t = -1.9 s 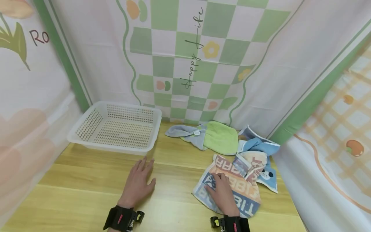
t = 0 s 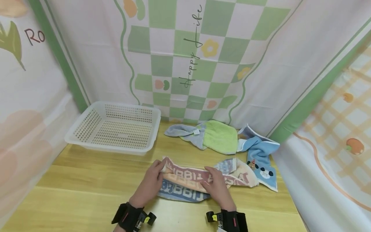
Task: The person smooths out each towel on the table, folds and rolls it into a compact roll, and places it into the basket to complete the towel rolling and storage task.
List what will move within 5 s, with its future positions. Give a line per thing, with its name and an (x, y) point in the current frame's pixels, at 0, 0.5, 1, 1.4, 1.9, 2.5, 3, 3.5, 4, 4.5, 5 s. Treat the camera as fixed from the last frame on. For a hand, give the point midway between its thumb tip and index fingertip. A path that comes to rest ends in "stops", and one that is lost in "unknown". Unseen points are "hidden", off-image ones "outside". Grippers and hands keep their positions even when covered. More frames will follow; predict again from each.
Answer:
striped RABBIT print towel: (200, 180) (197, 187) (196, 191) (187, 184) (202, 150) (194, 183) (195, 187) (193, 191) stops
left hand: (171, 167) (156, 174) (160, 176) (155, 158) (154, 132) (158, 188) (168, 171) (172, 189) (166, 175) (161, 171) (159, 165)
right hand: (207, 176) (205, 190) (216, 193) (237, 182) (265, 150) (240, 201) (241, 188) (232, 183) (232, 185) (235, 184) (240, 167)

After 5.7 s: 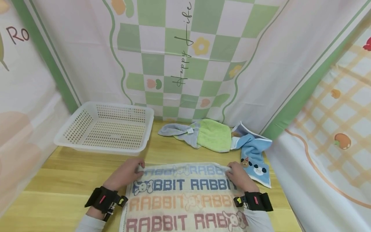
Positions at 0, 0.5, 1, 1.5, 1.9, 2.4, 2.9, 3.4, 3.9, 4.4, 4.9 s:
striped RABBIT print towel: (185, 197) (185, 195) (187, 172) (188, 172) (188, 173) (187, 173) (187, 182) (188, 181) (190, 179) stops
left hand: (149, 172) (147, 165) (146, 147) (147, 174) (144, 188) (143, 189) (144, 191) (155, 171) (154, 170) (151, 174) (152, 175)
right hand: (232, 171) (235, 169) (246, 156) (245, 175) (242, 188) (241, 190) (242, 199) (235, 177) (243, 178) (247, 192) (249, 187)

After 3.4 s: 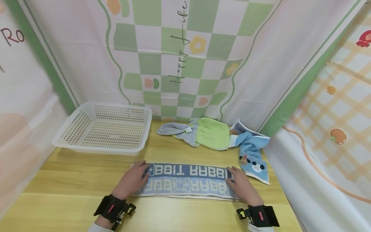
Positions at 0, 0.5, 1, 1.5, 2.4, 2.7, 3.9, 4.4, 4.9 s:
striped RABBIT print towel: (187, 180) (189, 178) (189, 179) (190, 180) (205, 177) (204, 176) (186, 173) (185, 169) (179, 171)
left hand: (154, 170) (153, 169) (149, 174) (151, 175) (174, 169) (176, 168) (178, 159) (184, 159) (173, 161)
right hand: (233, 175) (242, 176) (245, 190) (247, 184) (253, 161) (245, 155) (200, 147) (179, 155) (175, 161)

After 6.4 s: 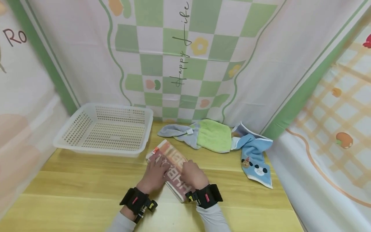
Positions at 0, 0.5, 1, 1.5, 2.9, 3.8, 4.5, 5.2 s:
striped RABBIT print towel: (173, 169) (173, 164) (174, 164) (174, 163) (174, 160) (174, 158) (179, 162) (177, 162)
left hand: (173, 174) (173, 177) (175, 193) (179, 183) (175, 175) (178, 170) (177, 172) (180, 168)
right hand: (189, 178) (185, 182) (182, 187) (181, 186) (186, 180) (186, 171) stops

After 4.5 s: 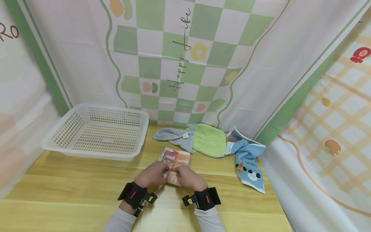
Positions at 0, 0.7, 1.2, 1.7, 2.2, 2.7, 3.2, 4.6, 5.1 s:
striped RABBIT print towel: (174, 166) (172, 166) (175, 172) (174, 170) (175, 174) (173, 173) (175, 172) (134, 121) (131, 133)
left hand: (172, 177) (176, 172) (175, 178) (176, 171) (176, 175) (173, 170) (177, 176) (136, 124) (132, 137)
right hand: (181, 176) (183, 176) (185, 175) (184, 175) (183, 174) (184, 171) (181, 175) (199, 160) (199, 155)

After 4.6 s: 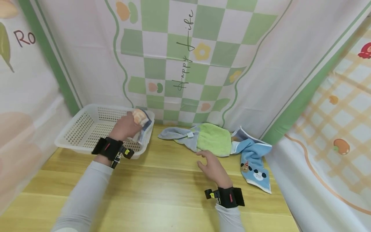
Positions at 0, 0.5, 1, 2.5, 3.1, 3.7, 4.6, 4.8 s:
striped RABBIT print towel: (140, 121) (137, 132) (140, 134) (137, 139) stops
green and gray towel: (199, 139) (199, 139) (199, 139) (200, 136) (191, 145) (196, 150) (190, 147) (189, 147)
left hand: (142, 123) (138, 135) (144, 141) (189, 146) (188, 154) (190, 157) (177, 139) (177, 140)
right hand: (203, 158) (204, 154) (160, 140) (197, 143) (188, 160) (195, 151) (208, 162) (216, 160)

